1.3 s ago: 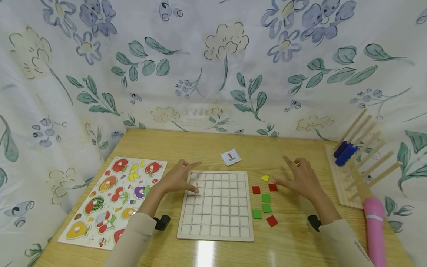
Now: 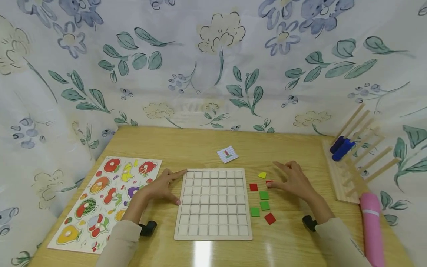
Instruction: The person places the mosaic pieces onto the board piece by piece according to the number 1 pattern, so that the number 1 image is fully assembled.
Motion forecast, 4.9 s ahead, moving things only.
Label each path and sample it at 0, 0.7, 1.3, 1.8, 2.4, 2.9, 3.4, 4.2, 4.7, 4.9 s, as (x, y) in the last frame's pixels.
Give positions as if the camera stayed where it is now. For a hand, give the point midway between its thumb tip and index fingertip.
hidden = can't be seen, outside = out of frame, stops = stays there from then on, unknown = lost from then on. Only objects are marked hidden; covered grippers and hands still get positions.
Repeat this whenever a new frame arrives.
yellow triangular mosaic tile: (263, 175) (263, 175) (262, 175) (253, 174) (235, 176) (224, 177) (218, 178) (209, 179) (206, 181) (205, 182)
right hand: (268, 173) (260, 176) (260, 177) (251, 176) (233, 178) (221, 180) (216, 180) (207, 180) (203, 182) (202, 183)

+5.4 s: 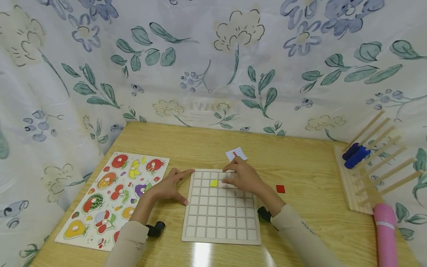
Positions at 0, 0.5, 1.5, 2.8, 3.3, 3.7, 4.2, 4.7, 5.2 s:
red square mosaic tile: (280, 188) (280, 188) (280, 188) (280, 191) (278, 190) (272, 189) (260, 186) (245, 186) (230, 185)
right hand: (218, 178) (242, 181) (271, 190) (275, 193) (273, 191) (267, 190) (255, 188) (239, 187) (225, 187)

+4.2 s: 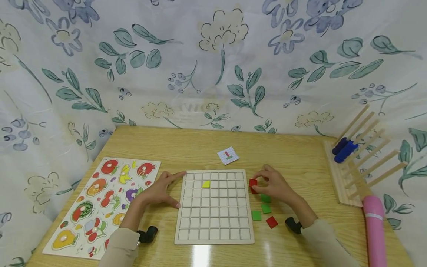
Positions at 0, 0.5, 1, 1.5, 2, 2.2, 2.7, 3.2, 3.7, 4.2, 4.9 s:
red square mosaic tile: (253, 182) (238, 183) (224, 183) (217, 182) stops
right hand: (248, 185) (233, 184) (219, 185) (211, 184) (211, 183) (211, 184) (210, 182) (232, 178) (245, 182) (248, 186) (250, 190)

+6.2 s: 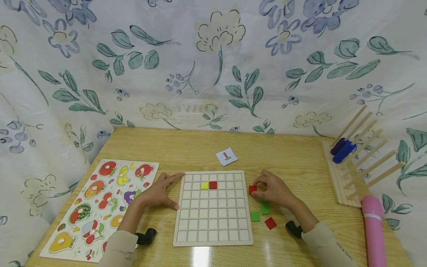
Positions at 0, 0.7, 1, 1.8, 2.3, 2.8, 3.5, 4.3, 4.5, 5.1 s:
red square mosaic tile: (252, 189) (240, 190) (234, 189) (220, 191) (214, 191) stops
right hand: (248, 192) (235, 192) (229, 191) (216, 193) (209, 194) (209, 195) (208, 194) (236, 195) (239, 201) (252, 215)

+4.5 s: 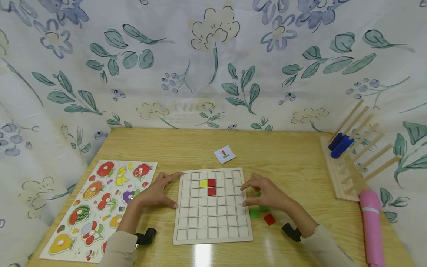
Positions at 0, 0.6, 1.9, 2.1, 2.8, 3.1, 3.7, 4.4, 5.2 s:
red square mosaic tile: (269, 219) (269, 219) (270, 220) (269, 219) (259, 209) (250, 207) (238, 205) (221, 200) (211, 201)
right hand: (237, 198) (250, 212) (266, 224) (265, 222) (256, 212) (248, 210) (236, 208) (218, 203) (209, 202)

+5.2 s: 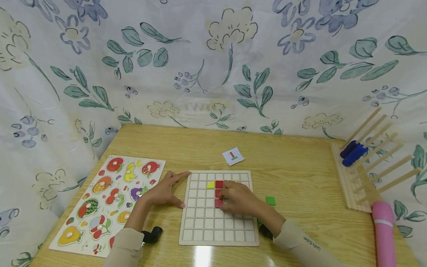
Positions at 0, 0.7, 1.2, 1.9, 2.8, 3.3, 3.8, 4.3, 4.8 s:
green square mosaic tile: (270, 200) (270, 200) (270, 200) (270, 200) (272, 201) (271, 199) (267, 198) (259, 199) (248, 203)
right hand: (216, 204) (228, 197) (254, 196) (263, 195) (268, 203) (267, 202) (263, 201) (255, 202) (245, 205)

